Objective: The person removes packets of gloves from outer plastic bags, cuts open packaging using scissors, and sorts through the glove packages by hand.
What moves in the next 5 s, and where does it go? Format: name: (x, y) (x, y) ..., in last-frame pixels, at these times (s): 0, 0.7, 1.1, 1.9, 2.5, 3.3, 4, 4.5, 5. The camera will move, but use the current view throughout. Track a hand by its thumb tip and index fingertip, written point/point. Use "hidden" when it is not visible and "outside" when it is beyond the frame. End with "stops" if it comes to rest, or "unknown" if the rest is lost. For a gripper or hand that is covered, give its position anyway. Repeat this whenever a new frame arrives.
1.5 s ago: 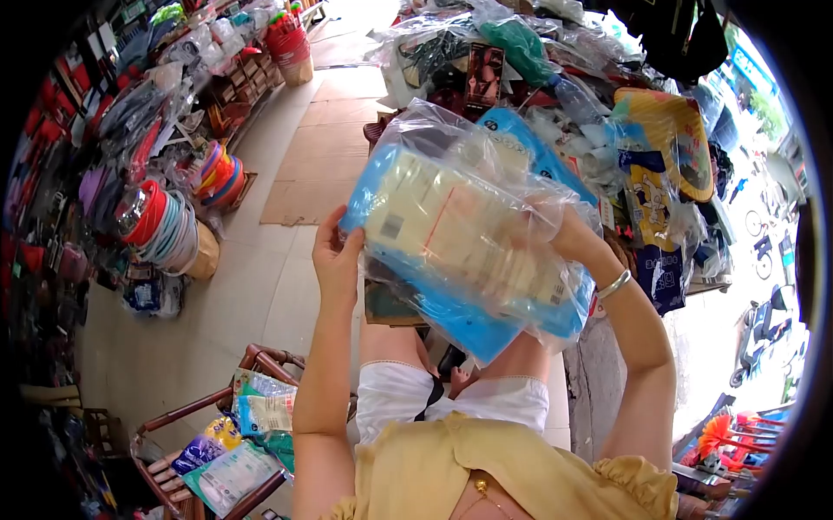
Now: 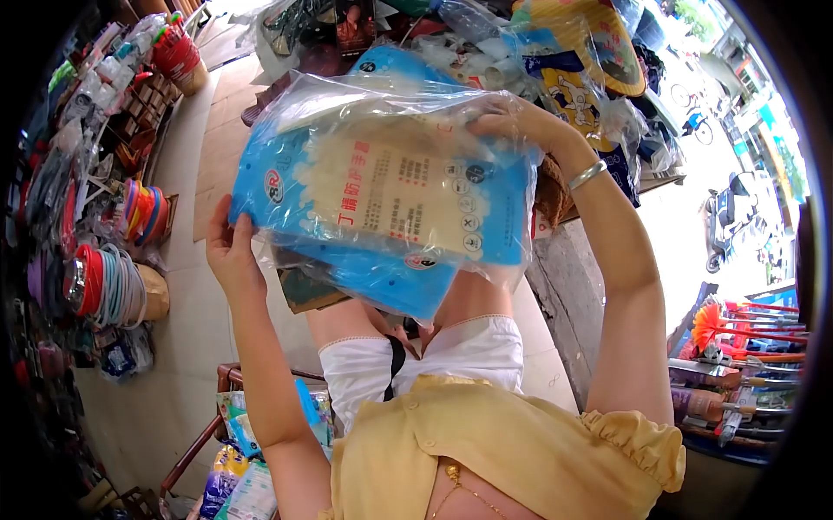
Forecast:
clear bag of blue glove packets: (388, 182) (392, 183) (392, 180) (387, 195) (394, 203) (401, 195) (398, 194) (388, 205) (345, 255)
left hand: (245, 214)/(228, 196) (248, 214)/(233, 195) (259, 195)/(238, 167) (302, 182)/(288, 148) (291, 183)/(272, 158) (284, 187)/(266, 160) (278, 187)/(264, 163) (263, 193)/(238, 174) (317, 304)/(312, 273)
right hand: (473, 132)/(458, 120) (470, 142)/(450, 134) (484, 133)/(461, 135) (475, 162)/(456, 145) (484, 161)/(471, 136) (479, 168)/(450, 144) (439, 160)/(421, 147) (396, 164)/(388, 141) (364, 222)/(361, 204)

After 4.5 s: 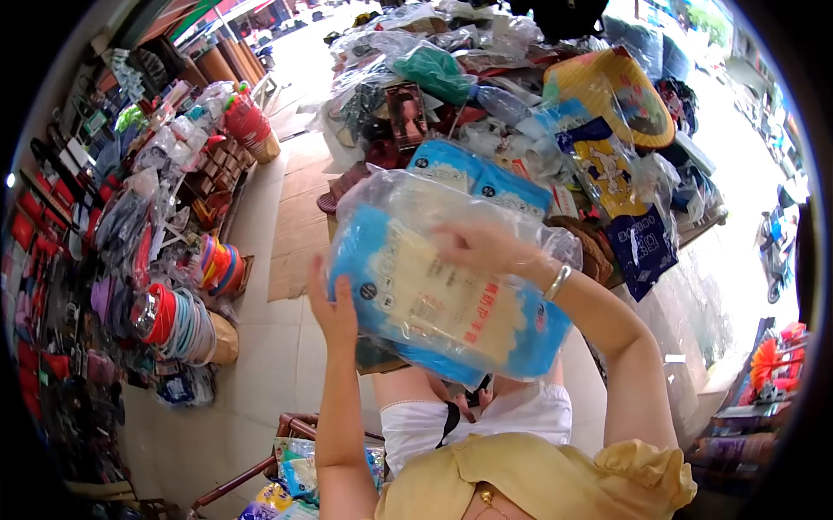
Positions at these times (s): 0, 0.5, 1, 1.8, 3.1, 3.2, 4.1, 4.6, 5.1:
clear bag of blue glove packets: (449, 283) (410, 327) (367, 335) (408, 256) (408, 256) (408, 256) (408, 256) (408, 256) (377, 245)
purple and yellow glove packet: (617, 204) (617, 204) (617, 204) (622, 196) (488, 234) stops
clear plastic outer bag: (573, 114) (573, 114) (573, 114) (573, 114) (578, 173) (551, 196) (544, 258) (581, 273) (614, 322)
blue and cream glove packet: hidden hidden hidden hidden (598, 178) (568, 202) (562, 253) (589, 265) (638, 309)
left hand: (338, 277)/(317, 259) (379, 367)/(378, 342) (327, 369)/(351, 341) (356, 333)/(350, 316) (467, 302)/(461, 268) (464, 304)/(458, 268) (507, 391)/(508, 372) (384, 331)/(357, 316) (366, 241)/(365, 228)
right hand: (446, 256)/(439, 235) (417, 306)/(416, 291) (468, 321)/(436, 296) (630, 228)/(632, 212) (657, 179)/(642, 175) (626, 191)/(608, 188) (605, 269)/(594, 251) (634, 279)/(624, 263) (645, 302)/(636, 286)

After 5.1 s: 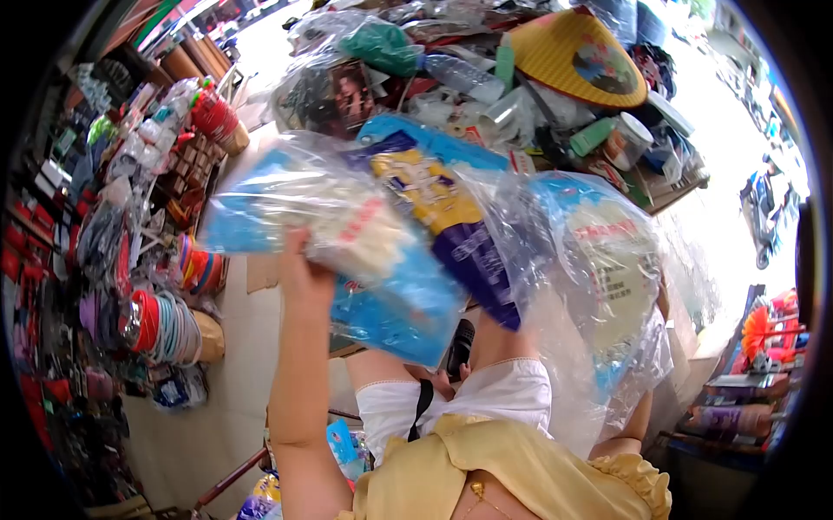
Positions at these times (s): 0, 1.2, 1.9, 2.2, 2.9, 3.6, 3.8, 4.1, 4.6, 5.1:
clear bag of blue glove packets: (332, 227) (508, 104) (495, 114) stops
purple and yellow glove packet: (442, 218) (442, 218) (433, 230) (464, 204) (538, 119) stops
clear plastic outer bag: (586, 292) (660, 333) (642, 318) (648, 325) (650, 333) (418, 309) (344, 337) (348, 355) (353, 318) (358, 305)
blue and cream glove packet: (609, 279) (678, 335) (660, 307) (666, 311) (669, 323) (426, 281) (357, 306) (352, 318) (362, 284) (357, 280)
left hand: (302, 227)/(305, 214) (493, 79)/(494, 82) (399, 228)/(368, 190) (427, 148)/(432, 121) (527, 177)/(532, 162) (304, 298)/(306, 265) (271, 335)/(261, 319) (260, 342)/(252, 328) (277, 347)/(259, 329) (290, 353)/(282, 332)
right hand: (616, 272)/(605, 254) (605, 284)/(591, 269) (590, 281)/(576, 267) (593, 280)/(580, 266) (596, 283)/(582, 270) (536, 257)/(511, 246) (497, 321)/(471, 315) (458, 366)/(445, 373) (475, 339)/(472, 320) (432, 322)/(442, 317)

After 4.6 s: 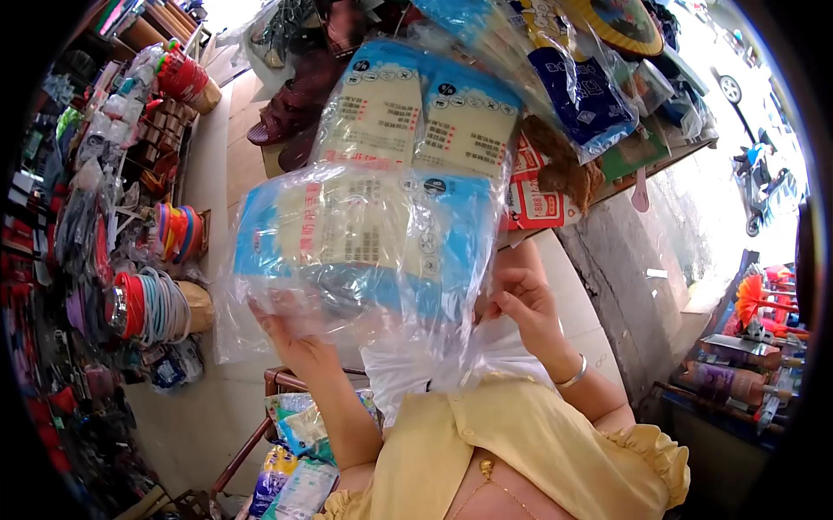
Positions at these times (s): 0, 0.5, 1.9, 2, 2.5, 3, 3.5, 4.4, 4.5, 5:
clear bag of blue glove packets: (512, 52) (512, 52) (512, 52) (512, 52) (512, 52) (512, 52) (512, 52) (501, 24) (499, 16) (426, 41)
purple and yellow glove packet: (566, 58) (566, 58) (566, 58) (566, 58) (566, 58) (566, 58) (566, 58) (565, 62) (567, 55) (529, 99)
clear plastic outer bag: (358, 273) (361, 257) (412, 256) (401, 259) (286, 341) (289, 419) (522, 313) (610, 269) (615, 251) (613, 272)
blue and cream glove packet: (364, 231) (358, 227) (452, 179) (447, 187) (456, 124) (423, 116) stops
left hand: (271, 318)/(248, 299) (288, 325)/(275, 299) (287, 276)/(282, 265) (270, 282)/(272, 274) (246, 428)/(246, 421) (233, 442)/(241, 444) (506, 364)/(518, 333) (518, 46)/(517, 47) (526, 41)/(523, 42) (467, 112)/(465, 100)
right hand: (505, 292)/(499, 269) (458, 275)/(467, 268) (582, 163)/(572, 151) (580, 158)/(572, 145) (583, 140)/(579, 126) (563, 210)/(579, 180) (523, 331)/(519, 311) (644, 239)/(634, 231) (646, 213)/(637, 211) (636, 241)/(642, 205)

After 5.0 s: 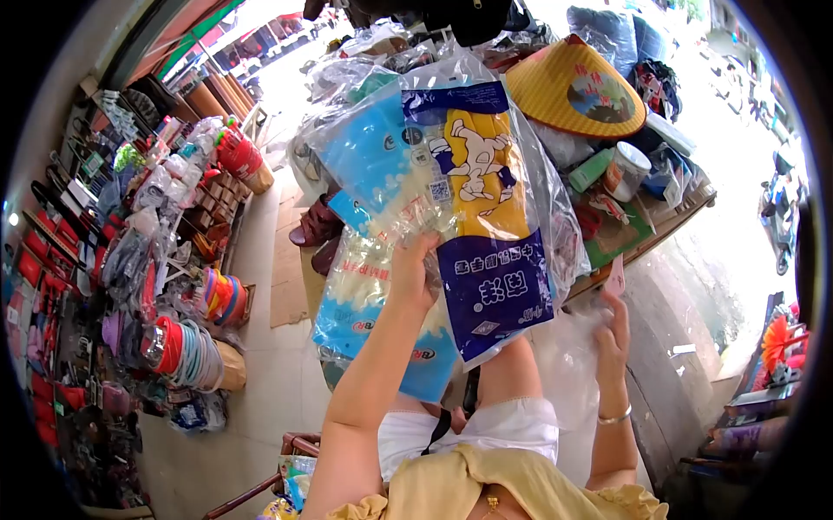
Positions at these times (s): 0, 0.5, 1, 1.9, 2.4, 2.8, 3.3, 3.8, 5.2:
clear bag of blue glove packets: (404, 182) (402, 229) (395, 252) (339, 315) (470, 221) (498, 216) stops
purple and yellow glove packet: (482, 221) (475, 268) (455, 255) (553, 270) stops
clear plastic outer bag: (573, 357) (508, 389) (541, 361) (613, 338) (606, 401) (575, 406) (494, 424) (533, 405) (538, 359)
blue and cream glove packet: (364, 224) (364, 224) (364, 224) (364, 224) (364, 224) (388, 219) (344, 211) (296, 224) (453, 238)
left hand: (433, 237)/(435, 227) (416, 281)/(414, 255) (393, 287)/(392, 279) (275, 339)/(290, 321) (404, 199)/(407, 195) (361, 243)/(334, 225) (326, 188)/(327, 184) (212, 205)/(233, 182) (541, 381)/(542, 356)
right hand: (595, 327)/(602, 293) (489, 339)/(524, 278) (470, 305)/(478, 284) (681, 251)/(677, 235) (698, 318)/(685, 298) (666, 310)/(647, 291) (522, 324)/(508, 313) (613, 281)/(590, 279) (542, 390)/(549, 389)

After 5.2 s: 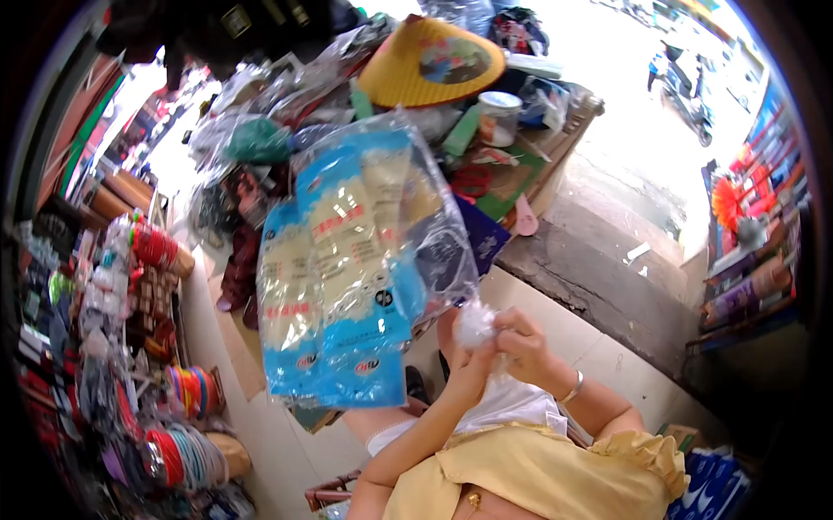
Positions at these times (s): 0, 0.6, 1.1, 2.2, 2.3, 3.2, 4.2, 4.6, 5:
clear plastic outer bag: (475, 325) (520, 301) (556, 263) hidden hidden hidden hidden hidden hidden
blue and cream glove packet: outside outside outside outside outside outside (364, 518) (325, 514) (236, 459)
left hand: (489, 343)/(482, 319) (518, 326)/(538, 309) (542, 294)/(525, 265) (453, 359)/(441, 347) (449, 366)/(439, 354) (323, 456)/(316, 445) (376, 515)/outside outside (242, 491)/(215, 470)
right hand: (492, 351)/(498, 348) (516, 336)/(529, 329) (585, 276)/(587, 257) (606, 226)/(609, 211) (604, 254)/(608, 240) unknown

